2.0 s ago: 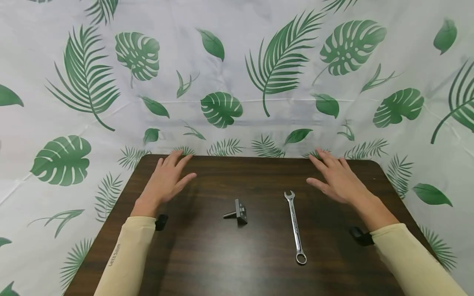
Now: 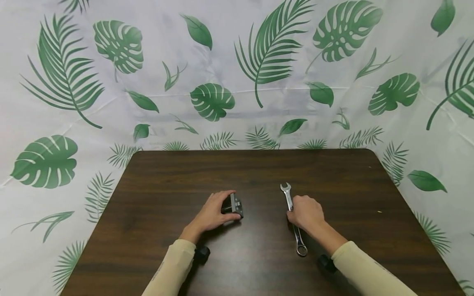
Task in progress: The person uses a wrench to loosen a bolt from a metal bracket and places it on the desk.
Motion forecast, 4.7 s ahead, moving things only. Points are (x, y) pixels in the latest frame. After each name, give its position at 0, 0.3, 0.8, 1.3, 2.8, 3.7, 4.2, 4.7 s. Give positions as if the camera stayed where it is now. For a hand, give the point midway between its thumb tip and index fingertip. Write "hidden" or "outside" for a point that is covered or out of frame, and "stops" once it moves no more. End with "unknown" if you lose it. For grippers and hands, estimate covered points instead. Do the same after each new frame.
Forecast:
square metal bracket with bolt: (234, 205) (235, 205) (233, 205) (229, 203) (230, 194) (233, 194) (234, 197) (238, 202)
silver combination wrench: (293, 219) (294, 218) (298, 217) (299, 215) (269, 222) (270, 220) (275, 211) (278, 204)
right hand: (295, 213) (295, 214) (296, 214) (295, 211) (258, 218) (257, 215) (261, 210) (266, 207)

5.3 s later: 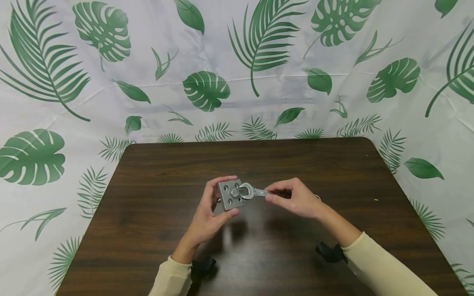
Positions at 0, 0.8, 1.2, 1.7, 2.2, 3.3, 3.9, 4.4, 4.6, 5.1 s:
silver combination wrench: (280, 195) (267, 228) (259, 236) (263, 226) (270, 213) (274, 190) (280, 191) (284, 214) (280, 227) (268, 236)
right hand: (267, 197) (255, 220) (248, 225) (253, 219) (258, 210) (262, 196) (267, 196) (270, 209) (265, 220) (257, 226)

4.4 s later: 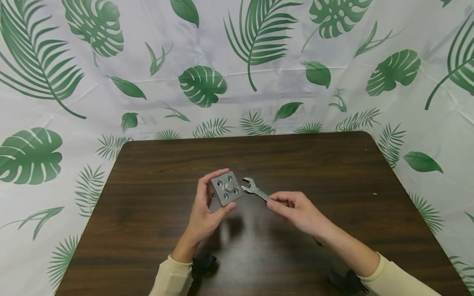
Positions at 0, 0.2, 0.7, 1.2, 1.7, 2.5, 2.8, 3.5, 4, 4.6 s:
square metal bracket with bolt: (227, 188) (226, 187) (228, 187) (226, 187) (227, 185) (226, 185) (228, 188) (237, 196) (241, 201) (236, 198)
silver combination wrench: (282, 210) (278, 223) (266, 232) (262, 231) (253, 242) (256, 228) (265, 216) (276, 192) (279, 188) (286, 186)
left hand: (230, 189) (230, 187) (232, 188) (231, 187) (230, 187) (230, 186) (233, 188) (242, 196) (244, 202) (240, 198)
right hand: (268, 206) (263, 217) (255, 224) (250, 223) (244, 237) (247, 226) (253, 211) (262, 196) (266, 196) (273, 193)

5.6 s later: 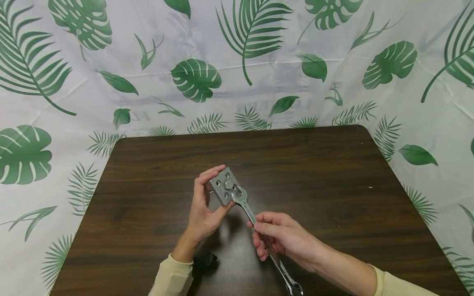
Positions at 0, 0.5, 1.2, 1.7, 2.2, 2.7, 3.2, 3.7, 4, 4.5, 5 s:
square metal bracket with bolt: (224, 186) (226, 186) (226, 186) (225, 186) (226, 189) (231, 193) (235, 197) (232, 196) (227, 190) stops
silver combination wrench: (264, 239) (254, 240) (251, 237) (259, 223) (267, 206) (271, 191) (273, 187) (278, 188) (280, 203) (269, 241) (258, 242)
left hand: (229, 185) (230, 185) (229, 187) (229, 187) (231, 189) (234, 193) (239, 199) (235, 197) (231, 191) stops
right hand: (253, 228) (244, 225) (239, 220) (246, 213) (254, 203) (260, 195) (265, 195) (268, 194) (267, 203) (258, 227) (247, 226)

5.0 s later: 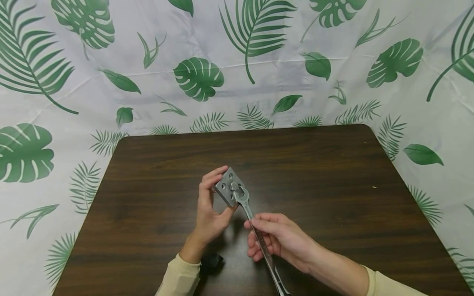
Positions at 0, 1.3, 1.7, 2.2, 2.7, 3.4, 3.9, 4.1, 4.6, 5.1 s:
square metal bracket with bolt: (230, 187) (231, 187) (232, 189) (234, 191) (237, 194) (237, 196) (231, 191) (228, 190) (227, 186) (229, 186)
silver combination wrench: (261, 242) (257, 237) (267, 223) (273, 207) (279, 191) (283, 183) (287, 198) (281, 209) (260, 243) (249, 244)
left hand: (233, 188) (234, 189) (237, 190) (239, 192) (242, 195) (241, 198) (235, 192) (233, 191) (231, 188) (231, 186)
right hand: (250, 226) (246, 219) (254, 215) (261, 203) (266, 195) (268, 192) (271, 203) (267, 208) (250, 219) (241, 221)

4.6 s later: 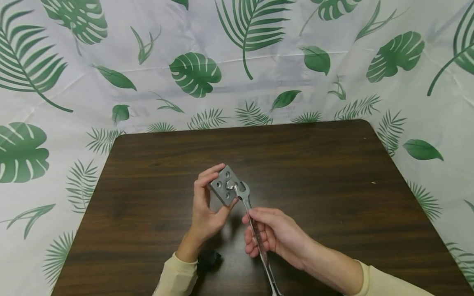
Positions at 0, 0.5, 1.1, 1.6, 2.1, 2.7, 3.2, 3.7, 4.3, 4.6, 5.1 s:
square metal bracket with bolt: (225, 185) (227, 184) (229, 186) (225, 185) (224, 186) (225, 188) (231, 195) (238, 199) (236, 198) (231, 198) (227, 197)
silver combination wrench: (258, 242) (248, 243) (239, 243) (246, 238) (256, 225) (264, 206) (267, 194) (272, 184) (275, 183) (281, 185) (290, 197)
left hand: (229, 186) (229, 184) (232, 188) (226, 187) (227, 186) (229, 190) (235, 196) (241, 200) (240, 200) (234, 199) (230, 199)
right hand: (248, 218) (240, 221) (233, 216) (236, 214) (241, 210) (248, 201) (254, 197) (259, 194) (262, 192) (267, 188) (279, 180)

